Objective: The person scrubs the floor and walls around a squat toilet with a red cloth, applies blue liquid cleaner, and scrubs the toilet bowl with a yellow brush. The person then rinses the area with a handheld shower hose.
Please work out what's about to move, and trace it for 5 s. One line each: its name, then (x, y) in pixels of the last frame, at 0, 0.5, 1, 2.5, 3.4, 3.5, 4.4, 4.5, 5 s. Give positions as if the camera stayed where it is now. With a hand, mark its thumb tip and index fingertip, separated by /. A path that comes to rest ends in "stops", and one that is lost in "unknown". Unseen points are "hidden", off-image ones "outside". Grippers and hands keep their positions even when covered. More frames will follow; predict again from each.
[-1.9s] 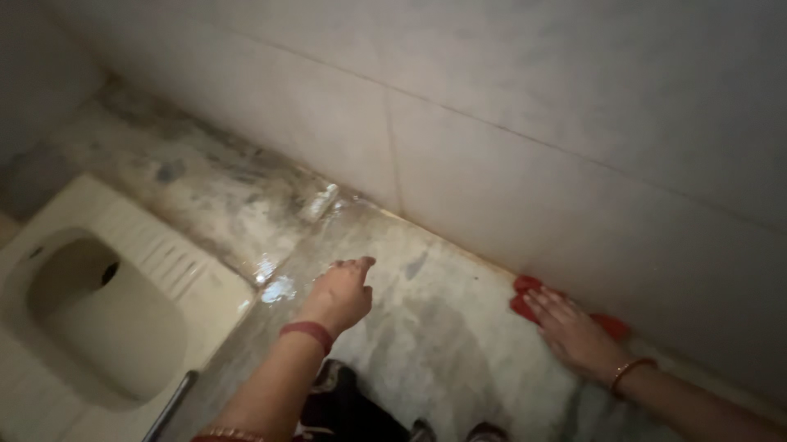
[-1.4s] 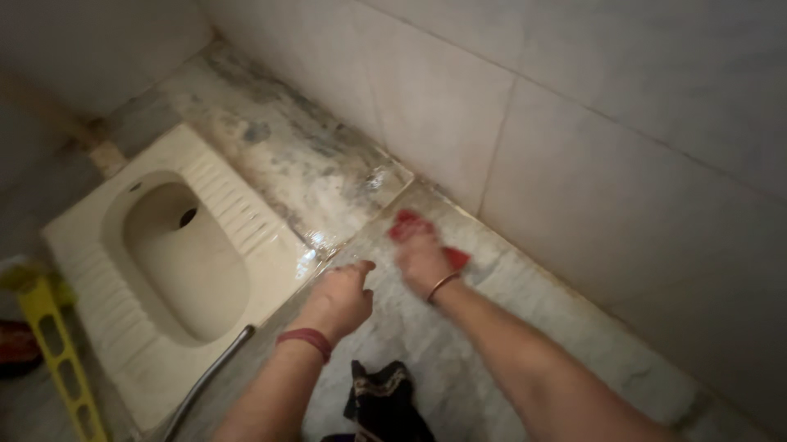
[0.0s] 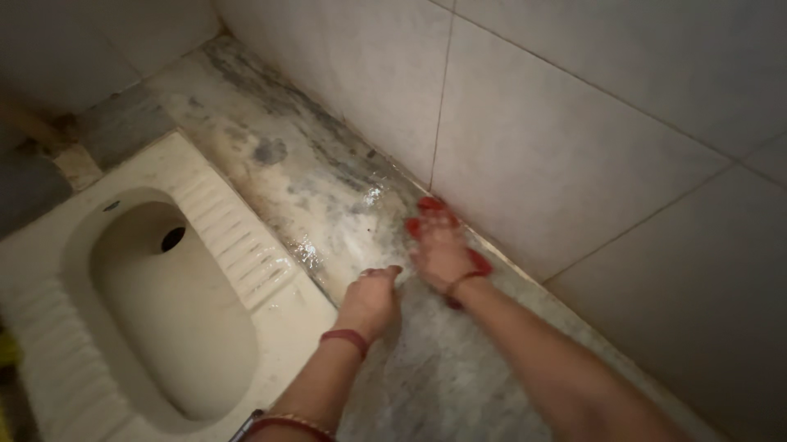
red cloth: (443, 236) (460, 246) (459, 269) (442, 275) (419, 241) (414, 221) (375, 171) (343, 161) (375, 193)
left hand: (389, 291)/(398, 269) (355, 280)/(361, 258) (331, 288)/(339, 258) (240, 330)/(260, 305) (293, 251)/(299, 240) (297, 248)/(302, 233) (285, 240)/(290, 229) (278, 235)/(280, 222) (255, 248)/(270, 227)
right hand: (414, 250)/(425, 217) (430, 254)/(440, 224) (427, 274)/(433, 240) (430, 300)/(436, 262) (401, 257)/(406, 221) (394, 234)/(403, 198) (357, 184)/(365, 153) (331, 179)/(332, 153) (364, 214)/(363, 177)

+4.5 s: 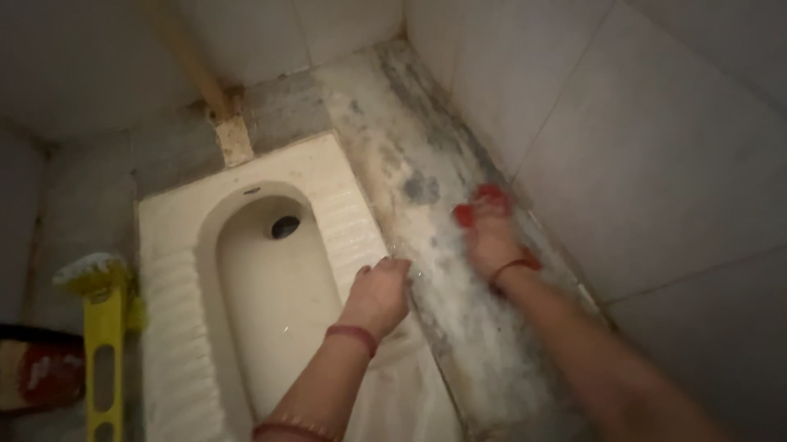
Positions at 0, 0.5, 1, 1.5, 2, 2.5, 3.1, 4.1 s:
red cloth: (488, 215) (521, 274) (440, 324) (405, 242) (399, 257) (495, 294) (437, 211) (392, 228)
left hand: (402, 284)/(407, 268) (372, 287)/(393, 266) (356, 280)/(371, 258) (351, 291)/(365, 272) (334, 301)/(348, 287) (289, 299)/(310, 287) (307, 279)/(317, 260) (348, 225)/(353, 219)
right hand: (467, 230)/(478, 201) (498, 291)/(514, 250) (422, 354)/(418, 308) (383, 262)/(389, 228) (372, 270)/(378, 233) (473, 316)/(487, 274) (418, 230)/(420, 207) (381, 256)/(372, 216)

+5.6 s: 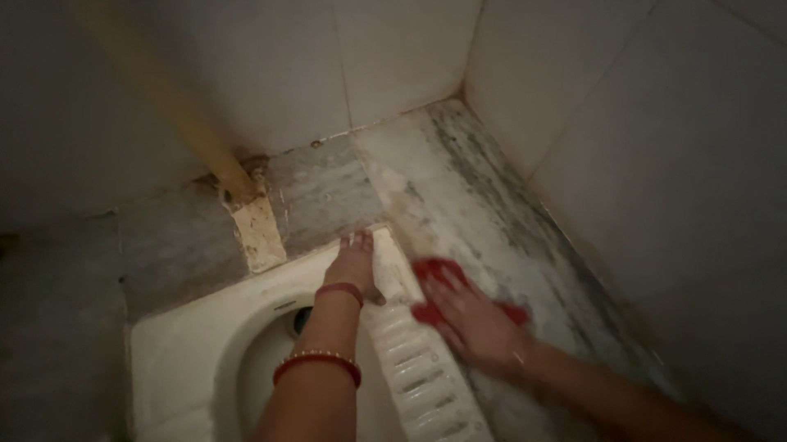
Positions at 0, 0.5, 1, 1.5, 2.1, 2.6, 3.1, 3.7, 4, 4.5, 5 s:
red cloth: (453, 295) (419, 255) (407, 221) (498, 200) (494, 210) (376, 186) (458, 125) (391, 135) (428, 148) (456, 192) (320, 229)
left hand: (381, 309)/(367, 231) (385, 308)/(370, 231) (386, 308)/(368, 228) (384, 308)/(365, 227) (388, 308)/(366, 221) (383, 299)/(361, 214) (387, 291)/(363, 209) (384, 292)/(360, 210) (385, 287)/(358, 205) (288, 334)/(234, 269) (262, 357)/(223, 295)
right hand: (438, 326)/(428, 281) (400, 272)/(396, 234) (382, 231)/(387, 199) (479, 206)/(490, 178) (478, 224)/(473, 198) (364, 201)/(362, 170) (440, 139)/(454, 120) (396, 148)/(377, 146) (420, 169)/(416, 165) (435, 206)/(441, 180) (308, 240)/(308, 223)

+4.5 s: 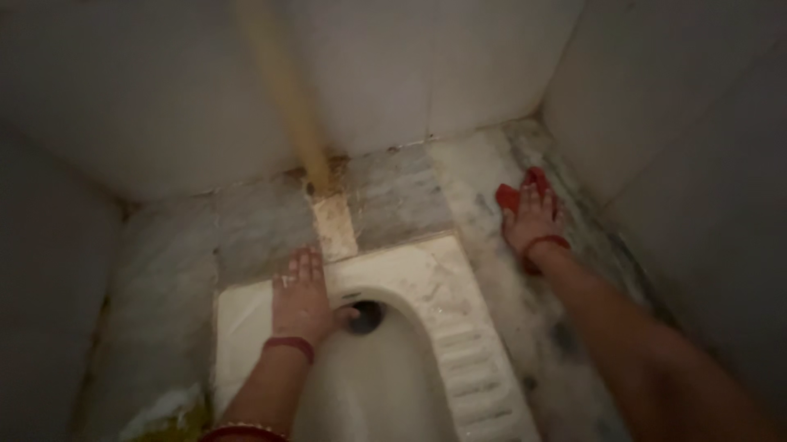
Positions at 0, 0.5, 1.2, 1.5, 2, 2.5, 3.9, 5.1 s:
red cloth: (526, 196) (385, 223) (366, 304) (369, 283) (386, 221) (346, 174) (347, 159) (360, 14)
left hand: (355, 318)/(312, 251) (331, 335)/(301, 273) (274, 414)/(244, 354) (278, 423)/(251, 371) (283, 310)/(260, 293) (311, 260)/(297, 252) (325, 215)/(309, 200) (338, 186)/(333, 171)
right hand: (503, 209)/(511, 184) (373, 233)/(373, 217) (371, 270)/(340, 291) (375, 257)/(349, 278) (368, 200)/(372, 194) (346, 194)/(340, 167) (356, 137)/(360, 134) (347, 26)/outside

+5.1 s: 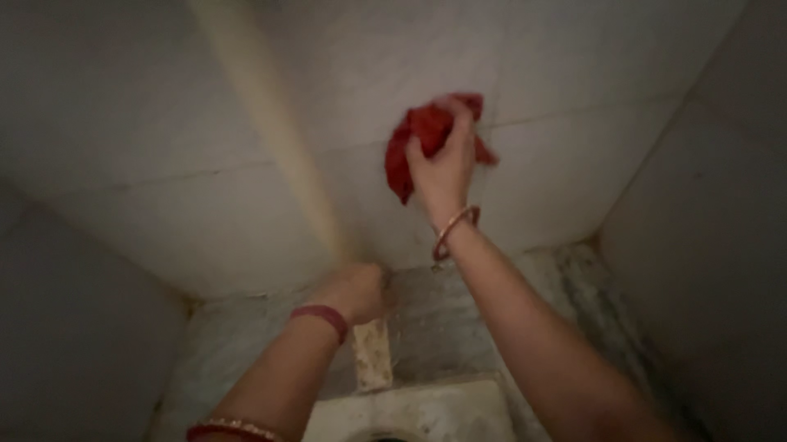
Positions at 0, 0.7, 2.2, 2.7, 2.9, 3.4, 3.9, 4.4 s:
red cloth: (430, 138) (484, 183) (516, 265) (613, 143) (580, 219) (499, 244) (497, 238) (396, 287)
left hand: (387, 301)/(384, 279) (418, 301)/(406, 284) (463, 309)/(457, 276) (494, 277)/(485, 252) (482, 280)/(472, 263) (438, 287)/(433, 275) (382, 299)/(376, 284) (315, 328)/(311, 313)
right hand: (416, 147)/(440, 120) (477, 175)/(506, 155) (525, 251)/(526, 244) (604, 152)/(639, 130) (575, 223)/(601, 206) (487, 246)/(497, 238) (493, 247)/(486, 247) (379, 315)/(379, 311)

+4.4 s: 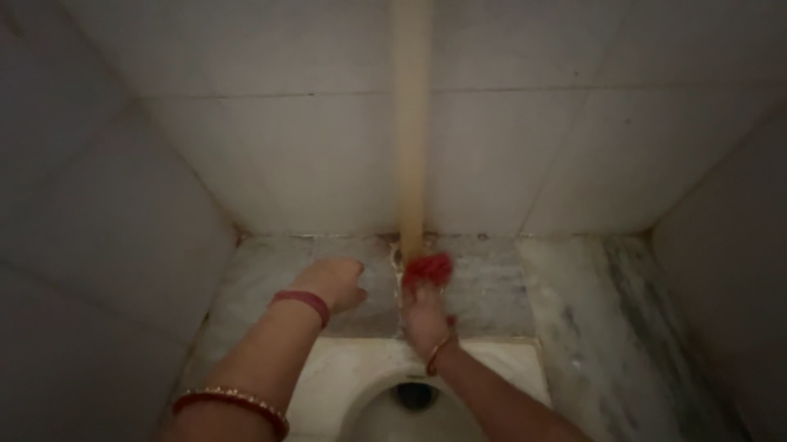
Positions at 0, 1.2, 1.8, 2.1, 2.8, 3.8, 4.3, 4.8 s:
red cloth: (428, 274) (370, 241) (274, 153) (288, 198) (206, 141) (298, 237) (263, 277) outside
left hand: (360, 298)/(354, 284) (256, 320)/(248, 306) (270, 329)/(260, 321) (277, 365)/(269, 324) (291, 366)/(280, 320) (301, 337)/(284, 299) (268, 252)/(259, 251) (32, 276)/(29, 209)
right hand: (409, 298)/(407, 295) (389, 269)/(382, 255) (290, 173)/(286, 142) (317, 215)/(303, 197) (231, 146)/(214, 124) (317, 268)/(289, 249) (262, 278)/(260, 251) (234, 272)/(240, 251)

